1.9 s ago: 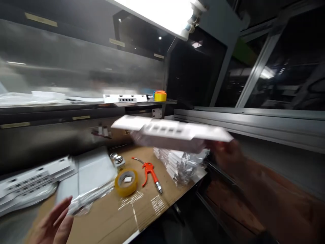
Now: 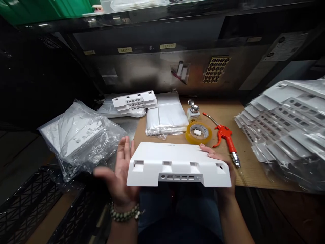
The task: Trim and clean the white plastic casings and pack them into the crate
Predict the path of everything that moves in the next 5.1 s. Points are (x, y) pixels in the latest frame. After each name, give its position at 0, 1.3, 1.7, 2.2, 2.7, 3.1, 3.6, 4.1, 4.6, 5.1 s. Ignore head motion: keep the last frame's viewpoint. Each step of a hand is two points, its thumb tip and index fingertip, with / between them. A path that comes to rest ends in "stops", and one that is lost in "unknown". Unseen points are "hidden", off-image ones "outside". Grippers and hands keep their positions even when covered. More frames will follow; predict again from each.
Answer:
white plastic casing: (178, 163) (146, 156) (145, 156) (143, 156) (144, 156) (144, 157) (144, 155) (145, 152) (144, 149) (155, 161)
small white cleaning pad: (198, 132) (194, 108) (194, 108) (180, 137) (170, 149) (165, 152) (162, 152) (147, 165) (131, 190) (204, 142)
left hand: (108, 164)/(133, 144) (121, 161)/(124, 148) unknown
right hand: (209, 167)/(208, 158) (196, 107)/(195, 107) (196, 106)/(194, 108) (184, 141)/(181, 140) (177, 148)/(174, 146) (171, 153)/(167, 152) (164, 158)/(159, 156) (151, 171)/(146, 170) (143, 186)/(138, 186) (208, 139)/(202, 140)

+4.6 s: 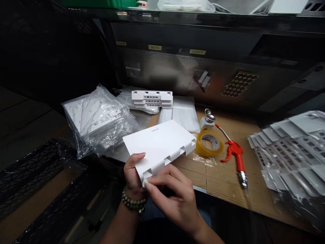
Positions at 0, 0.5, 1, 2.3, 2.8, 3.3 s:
white plastic casing: (158, 146) (167, 160) (175, 163) (186, 159) (169, 139) hidden
small white cleaning pad: (145, 182) (219, 154) (226, 157) (237, 159) (181, 168) (159, 175)
left hand: (142, 152)/(145, 136) (113, 156)/(138, 139) (151, 153)/(152, 146) (153, 138)/(171, 130) (164, 130)/(161, 114) unknown
right hand: (157, 182)/(154, 181) (225, 152)/(216, 151) (231, 157)/(224, 155) (240, 162)/(231, 158) (185, 174)/(184, 167) (171, 178)/(165, 175)

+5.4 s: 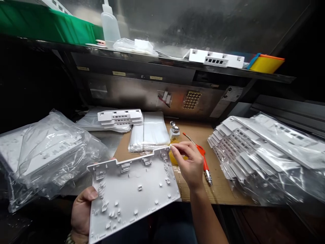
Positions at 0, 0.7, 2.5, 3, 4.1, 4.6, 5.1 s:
white plastic casing: (133, 193) (133, 191) hidden (75, 236) hidden hidden (132, 199)
small white cleaning pad: (170, 146) (177, 148) (178, 153) stops
orange air blow gun: (202, 152) (202, 152) (218, 165) outside outside (183, 220) (199, 152)
left hand: (95, 198)/(104, 161) (109, 194)/(119, 161) unknown
right hand: (174, 148)/(170, 146) (177, 149)/(176, 148) (211, 167)/(201, 160) outside outside (186, 226)/(176, 222) (194, 153)/(194, 152)

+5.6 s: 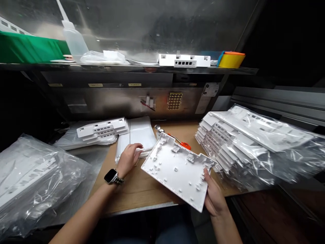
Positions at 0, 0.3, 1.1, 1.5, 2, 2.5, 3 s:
white plastic casing: (179, 171) (184, 168) (161, 157) (161, 157) (156, 157) (167, 172) (166, 178)
clear plastic bag: (136, 136) (139, 138) (133, 140) (134, 140) (140, 141) (155, 156) (158, 162)
left hand: (144, 151)/(142, 148) (142, 149)/(138, 143) (143, 143)/(141, 141) (133, 133)/(135, 130) (139, 134)/(151, 120) (143, 146)/(159, 135) (138, 146)/(150, 128)
right hand: (203, 167)/(192, 165) (210, 167)/(200, 163) (169, 165)/(167, 163) (169, 164)/(168, 165) (163, 175)/(163, 165) (179, 171)/(174, 170) (177, 192)/(177, 178)

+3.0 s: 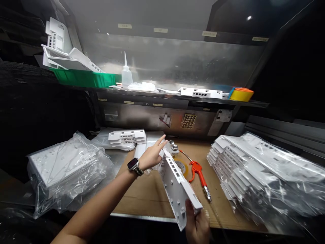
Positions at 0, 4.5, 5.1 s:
white plastic casing: (178, 190) (88, 156) (88, 156)
white plastic casing: hidden (147, 179) (145, 187)
clear plastic bag: (172, 173) (89, 158) (89, 158)
left hand: (156, 155)/(167, 141) (127, 182)/(126, 159) (132, 186)/(123, 167)
right hand: (189, 203)/(188, 192) (189, 191)/(182, 183) (182, 193)/(181, 181)

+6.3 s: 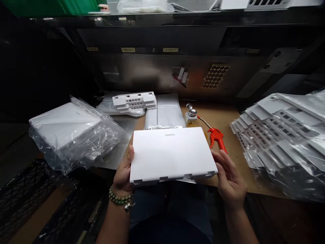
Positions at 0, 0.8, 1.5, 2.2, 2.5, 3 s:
white plastic casing: (172, 155) (166, 158) (167, 162) (169, 174) (171, 175) (151, 177)
left hand: (132, 145)/(145, 138) (121, 146)/(141, 138) (144, 149)/(139, 139) (151, 158)/(140, 142) (150, 157)/(141, 143) (135, 168)/(133, 152)
right hand: (216, 166)/(219, 152) (216, 180)/(207, 167) (217, 181)/(207, 168) (225, 150)/(214, 140) (226, 150)/(214, 140) (198, 132)/(193, 129)

